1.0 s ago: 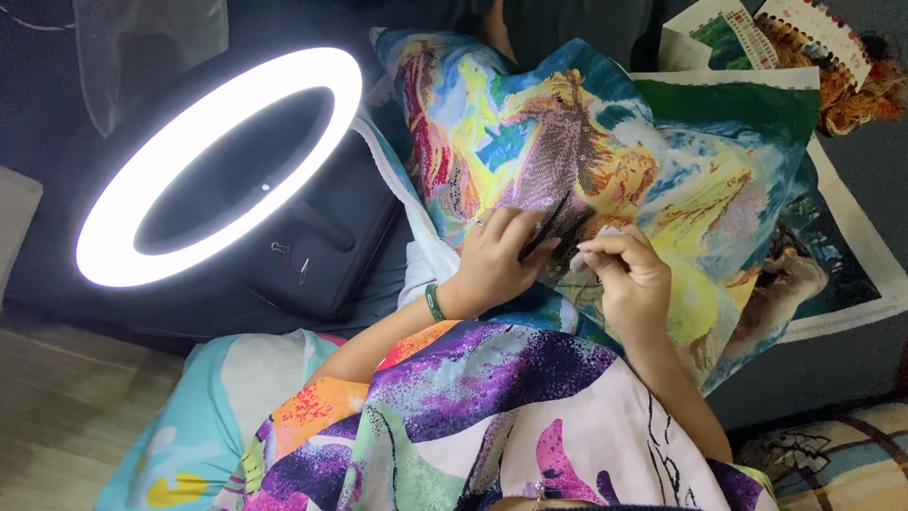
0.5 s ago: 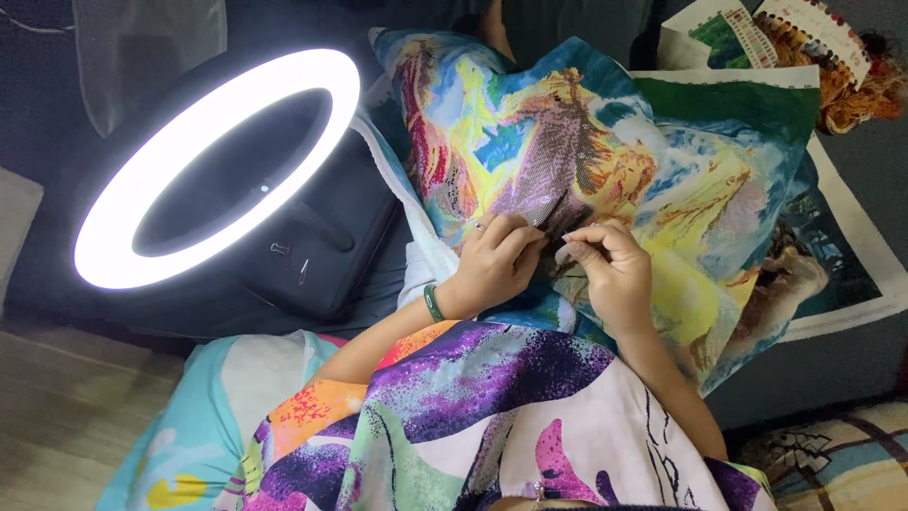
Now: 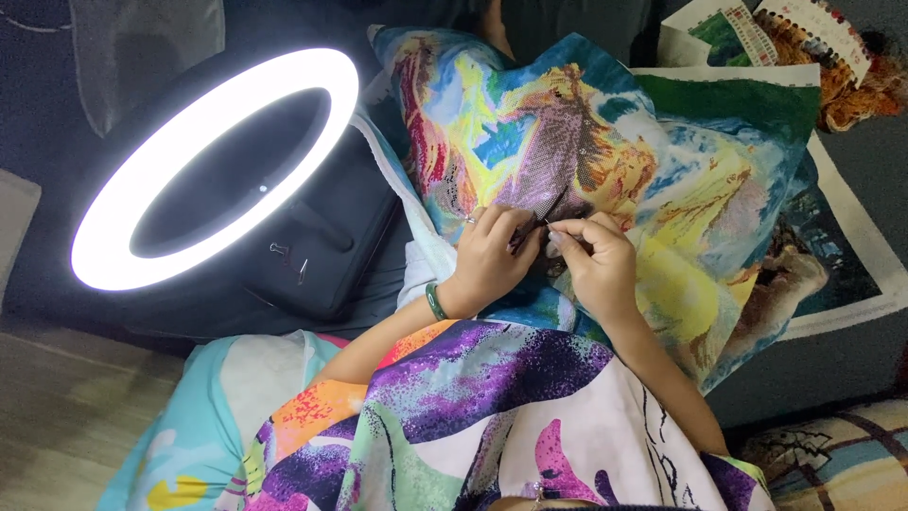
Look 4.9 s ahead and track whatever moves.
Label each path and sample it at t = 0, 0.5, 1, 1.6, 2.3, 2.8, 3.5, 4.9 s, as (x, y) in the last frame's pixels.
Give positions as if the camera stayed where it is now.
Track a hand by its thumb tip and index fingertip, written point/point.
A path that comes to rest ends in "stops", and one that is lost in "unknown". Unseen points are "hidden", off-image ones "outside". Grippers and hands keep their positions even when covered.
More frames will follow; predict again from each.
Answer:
left hand: (540, 228)/(528, 220) (532, 232)/(530, 236) (532, 233)/(530, 240) (531, 234)/(532, 229) (529, 235)/(532, 230) (529, 236)/(532, 231) (531, 236)/(532, 231) (510, 283)/(401, 236)
right hand: (553, 233)/(552, 226) (556, 239)/(547, 227) (555, 240)/(543, 227) (549, 229)/(549, 226) (542, 229)/(545, 228) (546, 228)/(545, 229) (541, 225)/(554, 216) (677, 315)/(740, 258)

